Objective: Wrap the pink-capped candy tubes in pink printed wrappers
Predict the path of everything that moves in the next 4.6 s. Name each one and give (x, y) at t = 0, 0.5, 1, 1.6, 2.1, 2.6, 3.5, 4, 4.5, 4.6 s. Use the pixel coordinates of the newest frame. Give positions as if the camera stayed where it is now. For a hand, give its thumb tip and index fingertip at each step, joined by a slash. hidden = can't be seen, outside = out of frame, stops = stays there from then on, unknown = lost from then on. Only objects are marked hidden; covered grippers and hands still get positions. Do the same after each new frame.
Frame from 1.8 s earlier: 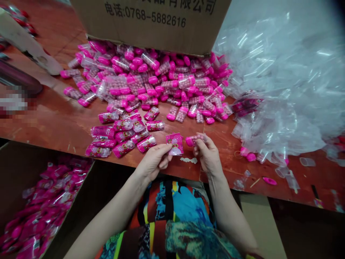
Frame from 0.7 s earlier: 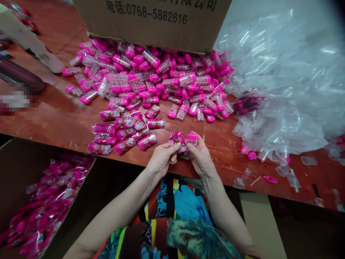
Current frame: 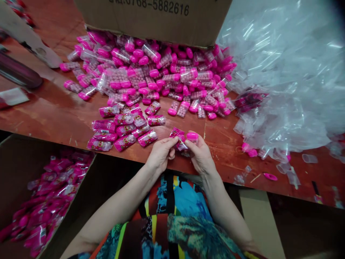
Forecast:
pink-capped candy tube: (192, 139) (197, 137) (190, 147) (192, 147) (187, 149) (188, 149) (187, 146) (183, 142) (174, 138) (143, 122)
pink printed wrapper: (178, 138) (179, 138) (176, 137) (179, 139) (178, 138) (177, 137) (175, 134) (179, 136) (172, 136) (143, 122)
left hand: (181, 137)/(177, 145) (183, 137)/(179, 145) (177, 133)/(172, 144) (180, 135)/(174, 146) (183, 138)/(181, 148) (189, 144)/(185, 153) (186, 139)/(178, 156) (188, 143)/(186, 156) (179, 142)/(178, 153) (151, 125)/(162, 131)
right hand: (186, 140)/(189, 133) (195, 136)/(197, 133) (186, 148)/(190, 140) (187, 148)/(191, 139) (187, 148)/(186, 138) (183, 152)/(184, 138) (191, 148)/(185, 140) (188, 144)/(185, 134) (185, 141)/(178, 136) (191, 129)/(188, 123)

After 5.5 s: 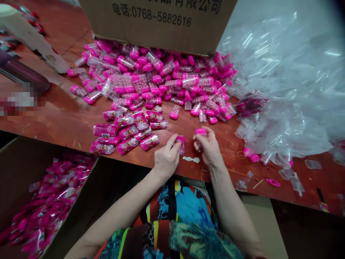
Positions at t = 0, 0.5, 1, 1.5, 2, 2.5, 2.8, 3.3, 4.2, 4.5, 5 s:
pink-capped candy tube: (201, 137) (200, 138) (194, 143) (196, 142) (199, 143) (190, 150) (188, 152) stops
left hand: (180, 148)/(183, 143) (186, 144)/(184, 139) (187, 142)/(181, 151) (185, 143)/(180, 153) (182, 138)/(179, 149) (180, 136)/(178, 147) (188, 143)/(184, 151) (188, 144)/(183, 154) (178, 135)/(177, 145) (182, 138)/(185, 151) (189, 149)/(189, 159)
right hand: (196, 134)/(201, 129) (192, 142)/(198, 130) (185, 146)/(191, 135) (187, 144)/(191, 136) (204, 141)/(196, 133) (185, 152)/(192, 140) (181, 154)/(188, 145) (186, 157)/(187, 141) unknown

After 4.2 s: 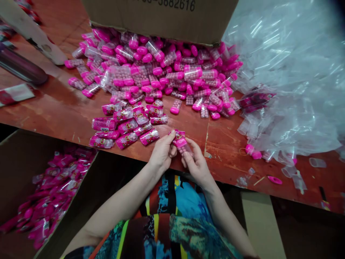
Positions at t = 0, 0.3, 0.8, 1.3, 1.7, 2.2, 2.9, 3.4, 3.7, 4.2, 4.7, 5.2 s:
pink-capped candy tube: (186, 146) (186, 146) (186, 146) (183, 146) (184, 148) (184, 149) (184, 145) (173, 136) hidden hidden hidden hidden
pink printed wrapper: (179, 137) (177, 133) (180, 135) (178, 135) (178, 136) (179, 138) (181, 139) (172, 134) hidden hidden hidden hidden
pink-capped candy tube: (176, 106) (176, 106) (176, 106) (176, 106) (176, 106) (176, 106) (176, 106) (176, 106) (176, 106) (182, 119) (199, 140) (201, 141)
left hand: (178, 130)/(177, 140) (182, 133)/(185, 147) (189, 144)/(189, 155) (184, 138)/(181, 150) (185, 142)/(184, 154) (179, 130)/(174, 141) (190, 145)/(187, 156) (174, 137)/(175, 148) (154, 127)/(163, 131) (178, 147)/(182, 140) (180, 145)/(183, 140) (187, 140)/(184, 145)

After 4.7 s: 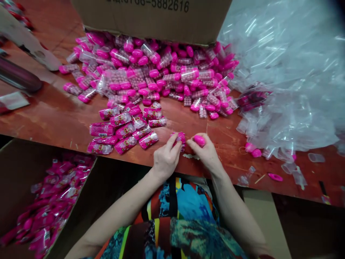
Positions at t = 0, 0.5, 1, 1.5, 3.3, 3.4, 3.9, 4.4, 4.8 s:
pink-capped candy tube: (198, 142) (201, 143) (197, 144) (201, 146) (182, 146) (183, 147) (181, 149) (180, 145) (161, 130)
pink printed wrapper: (181, 140) (181, 141) (179, 141) (179, 141) (177, 138) (177, 138) (175, 139) (176, 141) (160, 129)
left hand: (180, 148)/(182, 142) (187, 142)/(184, 147) (187, 140)/(182, 148) (179, 138)/(174, 147) (187, 143)/(185, 153) (187, 144)/(183, 154) (183, 142)/(183, 151) (184, 146)/(183, 160) (164, 132)/(173, 143)
right hand: (189, 139)/(194, 138) (189, 145)/(193, 139) (186, 143)/(189, 137) (194, 144)/(196, 141) (183, 155)/(186, 139) (185, 153)/(187, 139) (181, 156)/(184, 140) (187, 154)/(184, 140) (184, 147)/(181, 135)

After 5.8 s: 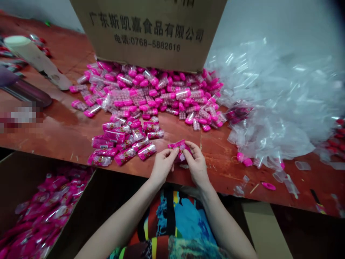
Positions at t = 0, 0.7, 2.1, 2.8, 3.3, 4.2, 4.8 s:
pink-capped candy tube: hidden hidden (186, 156) (188, 157) (185, 160) (182, 153) (135, 128)
pink printed wrapper: (178, 149) (176, 144) (174, 146) (174, 147) (174, 148) (180, 149) (135, 128)
left hand: (181, 148)/(178, 159) (177, 140)/(172, 150) (175, 144)/(172, 153) (174, 145)/(171, 154) (181, 149)/(178, 158) (187, 154)/(184, 165) (142, 135)/(157, 138)
right hand: (183, 151)/(184, 144) (185, 135)/(177, 132) (182, 158)/(183, 150) (184, 160)/(188, 150) (181, 163)/(184, 152) (186, 157)/(184, 147) (190, 148)/(186, 142)

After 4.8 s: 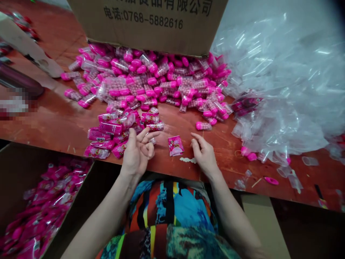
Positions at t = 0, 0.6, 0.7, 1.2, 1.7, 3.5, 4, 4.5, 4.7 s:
pink-capped candy tube: (204, 126) (204, 126) (204, 126) (204, 126) (204, 126) (187, 146) (185, 149) stops
left hand: (138, 127)/(155, 131) (177, 145)/(177, 154) (178, 144)/(177, 152) (186, 146)/(183, 154) (186, 145)/(183, 154) (173, 136)/(171, 142) (184, 143)/(182, 156) (183, 145)/(182, 157) (185, 146)/(181, 158)
right hand: (191, 141)/(187, 135) (180, 151)/(174, 144) (179, 151)/(178, 141) (187, 145)/(189, 138) (190, 146)/(191, 139) (184, 151)/(186, 142) (183, 154)/(183, 141) (183, 153)/(180, 142) (181, 155)/(183, 141)

